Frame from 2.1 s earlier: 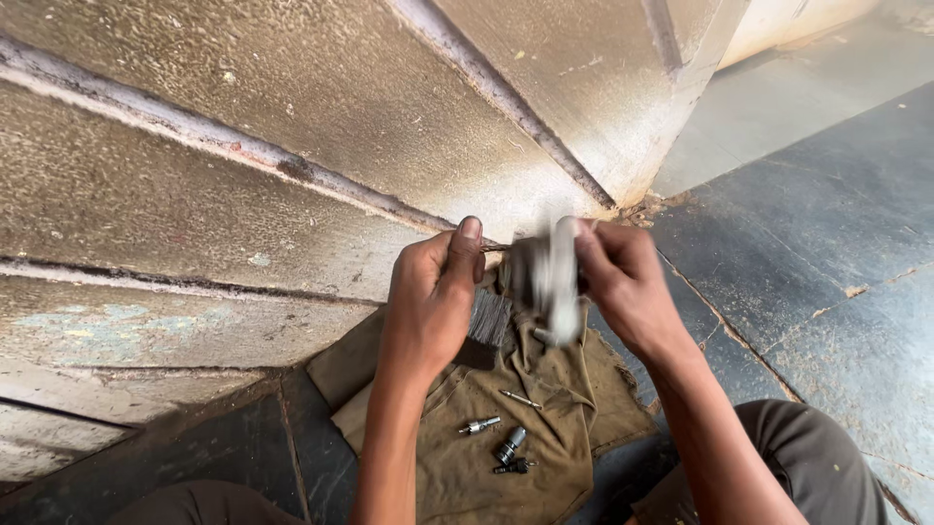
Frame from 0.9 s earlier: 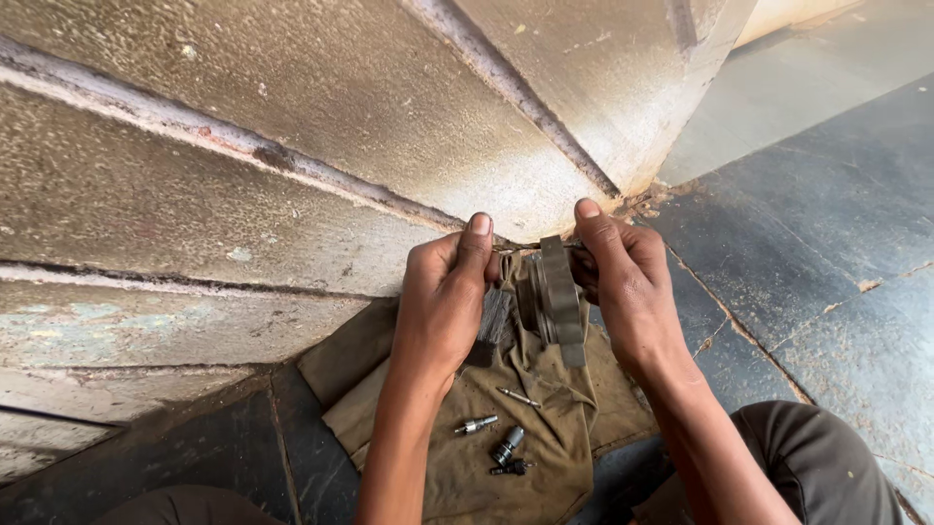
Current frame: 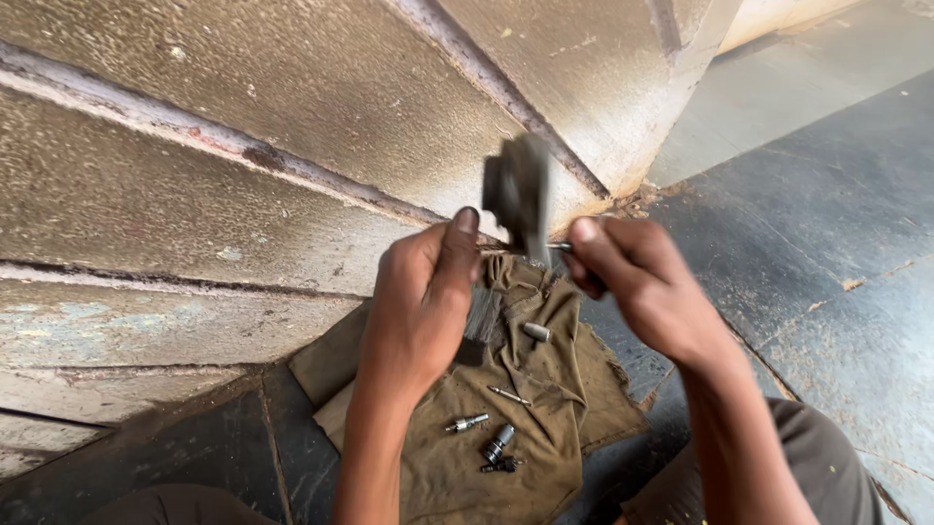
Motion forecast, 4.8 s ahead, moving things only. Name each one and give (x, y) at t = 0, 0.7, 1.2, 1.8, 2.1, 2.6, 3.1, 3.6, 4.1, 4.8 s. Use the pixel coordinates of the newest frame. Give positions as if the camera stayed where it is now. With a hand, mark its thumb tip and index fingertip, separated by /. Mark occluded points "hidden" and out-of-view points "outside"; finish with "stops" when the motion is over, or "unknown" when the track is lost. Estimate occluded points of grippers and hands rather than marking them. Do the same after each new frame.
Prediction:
grey metal flanged housing: (520, 190) (511, 314) (495, 284) (516, 305) (543, 253) (527, 296) (524, 299) (513, 269) (518, 189) (546, 218)
long drill bit with hex shank: (518, 246) (523, 257) (517, 245) (519, 248) (480, 236) (506, 245) (509, 242) (517, 240) (514, 232) (488, 238)
left hand: (471, 223)/(469, 303) (461, 211)/(458, 293) (452, 203)/(457, 278) (457, 210)/(455, 291) (461, 210)/(456, 290) (461, 207)/(458, 286) (466, 202)/(467, 279) (463, 204)/(464, 280) (469, 202)/(469, 276) (474, 209)/(471, 289)
right hand: (580, 225)/(582, 284) (576, 220)/(584, 283) (558, 221)/(567, 284) (567, 209)/(570, 277) (557, 225)/(567, 278) (570, 212)/(565, 272) (584, 210)/(594, 276) (573, 211)/(589, 281) (578, 206)/(586, 271) (569, 210)/(572, 275)

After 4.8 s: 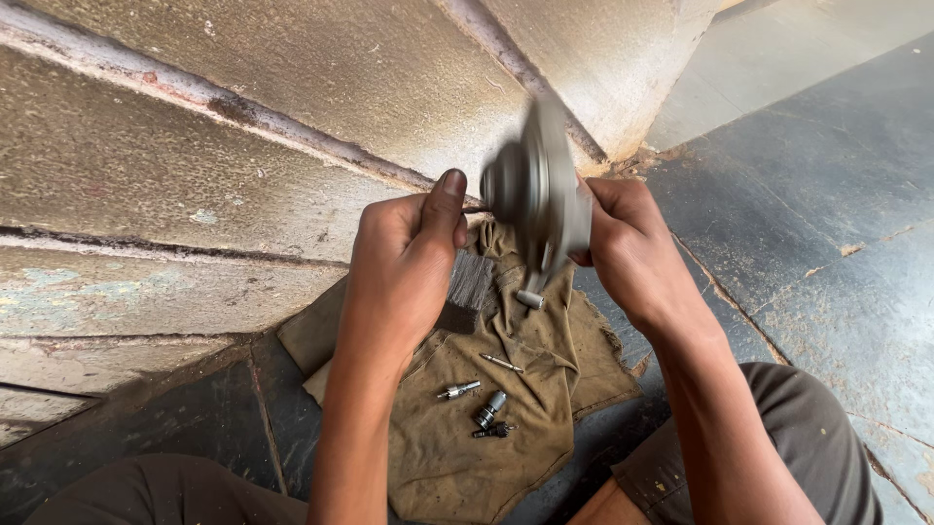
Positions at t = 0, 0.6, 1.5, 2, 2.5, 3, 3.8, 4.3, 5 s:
grey metal flanged housing: (537, 187) (537, 146) (503, 181) (519, 130) (515, 165) (526, 199) (528, 269) (508, 269) (522, 155)
long drill bit with hex shank: (476, 209) (490, 198) (499, 201) (499, 200) (482, 211) (461, 205) (489, 211) (493, 212) (479, 207)
left hand: (460, 177)/(458, 262) (464, 165)/(467, 249) (453, 161)/(463, 245) (456, 171)/(464, 256) (451, 173)/(445, 263) (442, 174)/(447, 260) (451, 179)/(455, 268) (440, 172)/(455, 251) (443, 166)/(447, 255)
right hand: (562, 178)/(564, 248) (575, 167)/(564, 230) (576, 170)/(579, 241) (580, 166)/(582, 243) (560, 167)/(586, 245) (563, 172)/(597, 247) (575, 180)/(593, 258) (564, 175)/(587, 246) (559, 174)/(572, 250)

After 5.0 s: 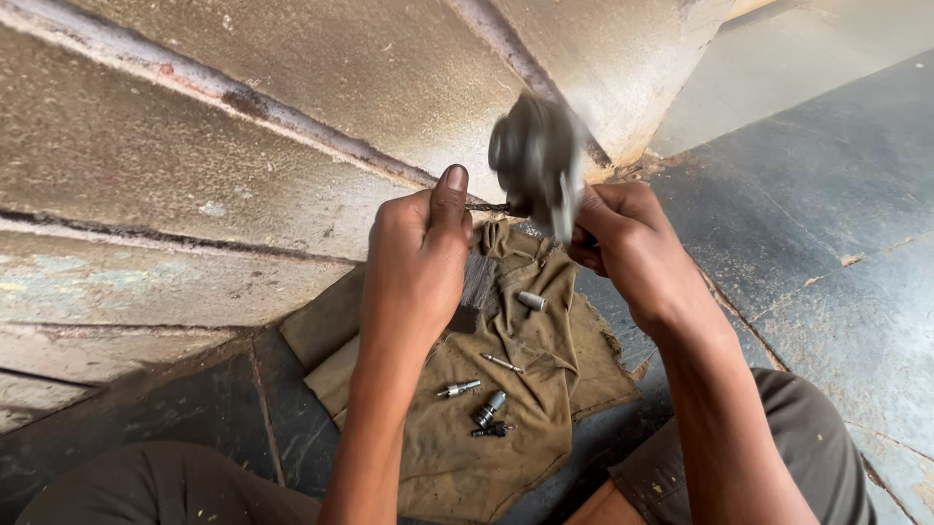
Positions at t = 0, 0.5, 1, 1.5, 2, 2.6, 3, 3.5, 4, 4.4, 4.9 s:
grey metal flanged housing: (537, 157) (555, 189) (541, 271) (524, 255) (529, 179) (561, 271) (561, 135) (571, 183) (573, 252) (547, 127) (586, 168)
long drill bit with hex shank: (492, 207) (490, 199) (507, 211) (511, 207) (519, 200) (509, 211) (515, 203) (499, 199) (508, 199) stops
left hand: (459, 165)/(459, 254) (469, 169)/(458, 259) (472, 166)/(469, 256) (463, 160)/(471, 245) (464, 155)/(475, 247) (467, 168)/(470, 259) (481, 163)/(478, 255) (472, 168)/(474, 253) (477, 169)/(478, 257) (473, 158)/(479, 248) (481, 165)/(474, 260)
right hand: (572, 177)/(583, 253) (585, 179)/(601, 253) (596, 180)/(607, 255) (593, 171)/(618, 250) (601, 184)/(621, 253) (604, 177)/(605, 250) (597, 170)/(622, 250) (592, 174)/(600, 251) (600, 170)/(623, 251) (598, 180)/(608, 247) (618, 164)/(608, 235)

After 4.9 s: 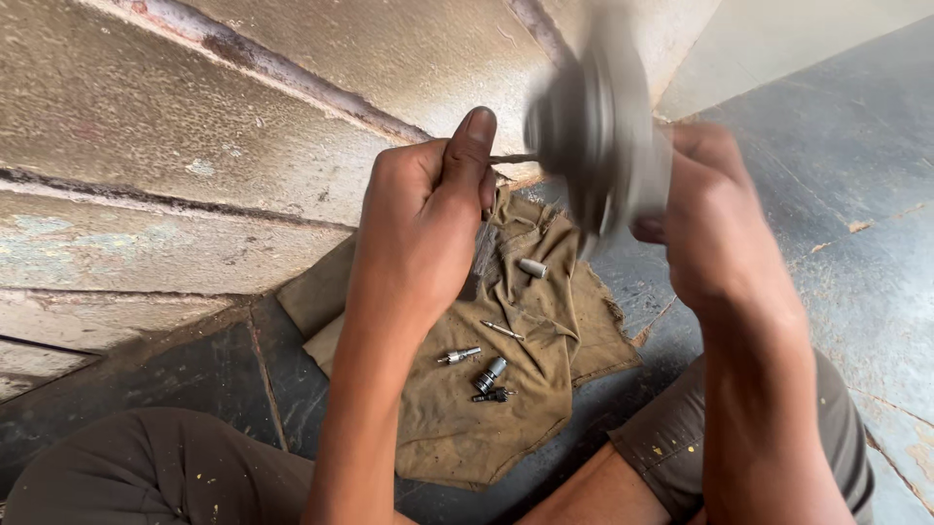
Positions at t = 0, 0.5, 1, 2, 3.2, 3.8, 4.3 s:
grey metal flanged housing: (595, 131) (591, 222) (544, 210) (589, 94) (546, 237) (574, 231) (549, 261)
long drill bit with hex shank: (511, 159) (518, 168) (523, 169) (517, 158) (527, 176) (527, 174) (530, 197)
left hand: (483, 128)/(475, 231) (486, 134)/(489, 232) (480, 122)/(489, 211) (483, 127)/(482, 236) (475, 127)/(481, 229) (474, 127)/(472, 231) (471, 147)/(485, 248)
right hand: (630, 128)/(617, 205) (616, 126)/(643, 217) (600, 130)/(624, 212) (613, 129)/(640, 213) (608, 134)/(619, 217) (614, 140)/(608, 202) (605, 160)/(629, 242)

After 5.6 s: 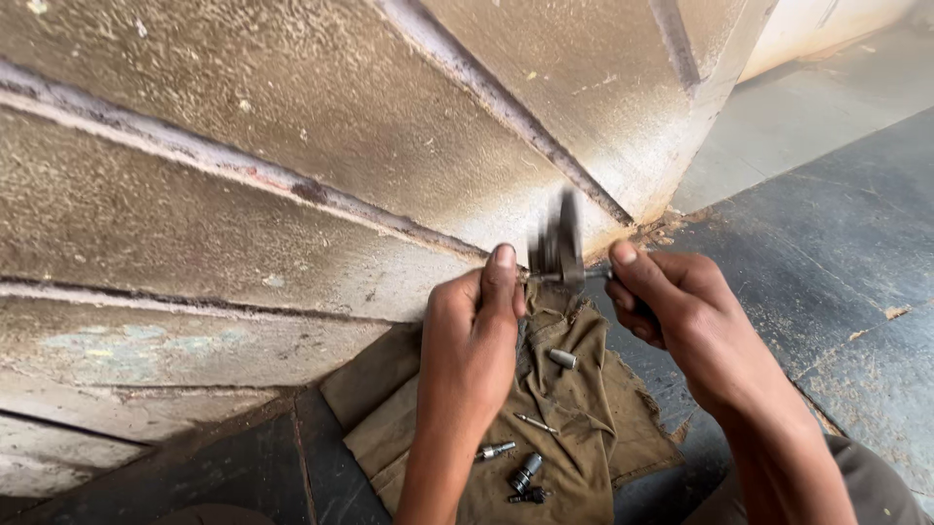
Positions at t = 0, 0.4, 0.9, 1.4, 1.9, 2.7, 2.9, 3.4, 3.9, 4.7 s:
grey metal flanged housing: (562, 248) (593, 280) (554, 299) (549, 309) (558, 294) (530, 348) (531, 292) (514, 305) (519, 304) (510, 324)
long drill bit with hex shank: (555, 276) (535, 281) (589, 275) (579, 286) (553, 314) (533, 312) (533, 296) (515, 271) (514, 286) (479, 255)
left hand: (504, 244)/(519, 324) (516, 251)/(510, 339) (507, 254)/(526, 326) (508, 255)/(508, 331) (538, 273)/(526, 337) (523, 257)/(496, 347) (511, 248)/(501, 312) (506, 256)/(527, 250) (510, 253)/(517, 265) (522, 265)/(510, 261)
right hand: (626, 249)/(640, 325) (625, 241)/(636, 317) (619, 240)/(637, 310) (617, 252)/(629, 324) (564, 294)/(569, 346) (564, 336)/(560, 354) (552, 317)/(544, 331) (543, 307)/(531, 329) (545, 308)/(532, 341) (538, 315)/(533, 312)

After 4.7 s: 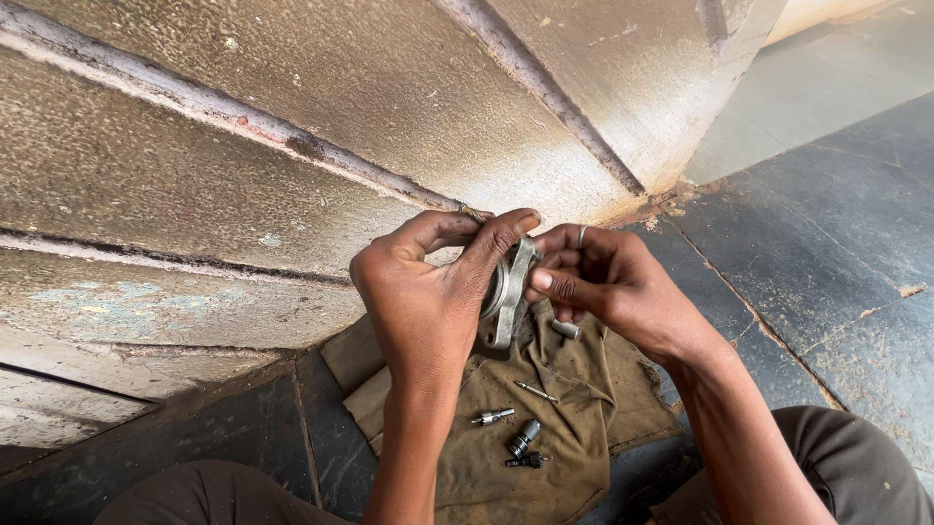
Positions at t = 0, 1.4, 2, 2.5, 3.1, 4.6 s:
grey metal flanged housing: (506, 289) (513, 286) (519, 260) (552, 288) (511, 305) (494, 271)
long drill bit with hex shank: (474, 214) (504, 282) (506, 267) (516, 291) (520, 268) hidden
left hand: (520, 225)/(507, 222) (512, 262)/(504, 245) (515, 257)/(504, 240) (513, 262)/(503, 244) (505, 233)/(501, 239) unknown
right hand: (536, 281)/(531, 279) (525, 254)/(509, 266) (552, 266)/(528, 250) (621, 197)/(612, 253) (553, 275)/(521, 262) (498, 316)/(512, 257)

